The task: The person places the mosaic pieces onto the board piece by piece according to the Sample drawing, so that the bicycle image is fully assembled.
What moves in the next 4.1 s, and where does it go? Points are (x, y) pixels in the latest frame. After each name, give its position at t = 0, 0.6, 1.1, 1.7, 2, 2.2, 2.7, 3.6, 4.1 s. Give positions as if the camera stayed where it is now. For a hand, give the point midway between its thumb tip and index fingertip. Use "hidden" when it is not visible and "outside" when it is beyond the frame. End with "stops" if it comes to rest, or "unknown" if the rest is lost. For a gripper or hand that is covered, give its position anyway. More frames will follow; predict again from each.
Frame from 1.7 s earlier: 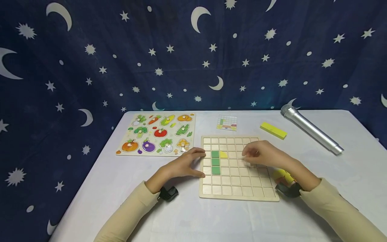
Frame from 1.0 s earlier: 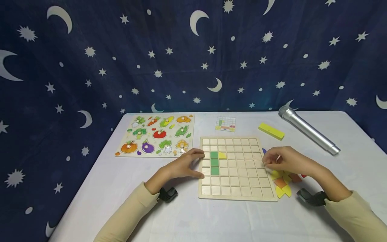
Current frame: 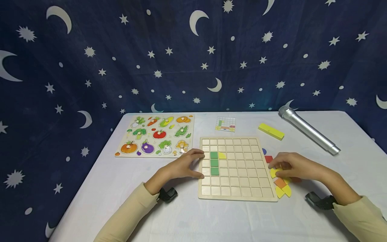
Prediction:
yellow quarter-circle mosaic piece: (275, 173) (276, 171) (274, 168) (267, 169) (257, 171) (251, 172) (240, 175) (218, 181) (209, 180)
right hand: (274, 174) (274, 174) (275, 172) (270, 173) (260, 175) (255, 176) (244, 179) (221, 185) (212, 183)

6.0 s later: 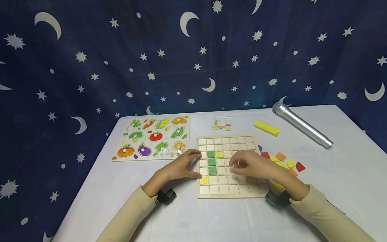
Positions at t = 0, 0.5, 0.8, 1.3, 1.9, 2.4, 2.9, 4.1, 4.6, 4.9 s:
yellow quarter-circle mosaic piece: (274, 159) hidden hidden hidden (273, 158) (273, 157) (274, 158) (268, 162) (268, 160) (264, 160)
right hand: (233, 171) (248, 164) (260, 164) (272, 166) (273, 161) (273, 161) (274, 161) (268, 165) (268, 164) (263, 164)

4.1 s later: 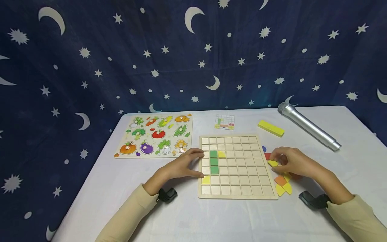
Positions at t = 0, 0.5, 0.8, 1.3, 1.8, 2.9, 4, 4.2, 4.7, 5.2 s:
yellow quarter-circle mosaic piece: (273, 163) (272, 161) (268, 161) (251, 166) (237, 175) (218, 180) (214, 180) stops
right hand: (273, 167) (272, 166) (267, 165) (251, 170) (237, 178) (218, 185) (218, 182) (222, 180) (236, 177) (252, 176)

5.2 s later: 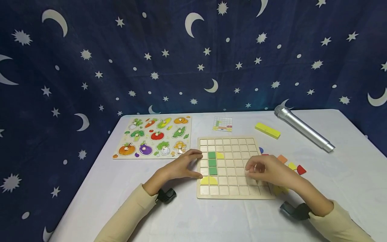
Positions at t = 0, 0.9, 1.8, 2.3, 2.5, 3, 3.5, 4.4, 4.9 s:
yellow quarter-circle mosaic piece: (277, 170) (277, 170) (276, 169) (275, 170) (274, 169) (272, 169) (261, 173) (244, 180) (228, 187)
right hand: (250, 176) (275, 174) (275, 173) (276, 173) (275, 174) (274, 173) (264, 177) (245, 184) (229, 191)

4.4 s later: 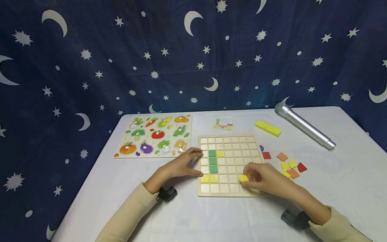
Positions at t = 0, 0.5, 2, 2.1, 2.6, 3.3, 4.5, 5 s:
yellow quarter-circle mosaic piece: (244, 178) (228, 185) (208, 188) stops
right hand: (246, 182) (230, 189) (213, 190) (213, 190) (213, 190) (210, 189) (209, 190) (212, 190)

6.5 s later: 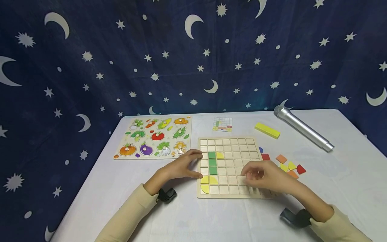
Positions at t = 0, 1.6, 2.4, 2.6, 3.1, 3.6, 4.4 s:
yellow quarter-circle mosaic piece: hidden (275, 188) (278, 186) (278, 184) (278, 180) stops
right hand: (245, 181) (279, 190) (281, 190) (282, 188) (281, 185) (276, 184) (275, 183)

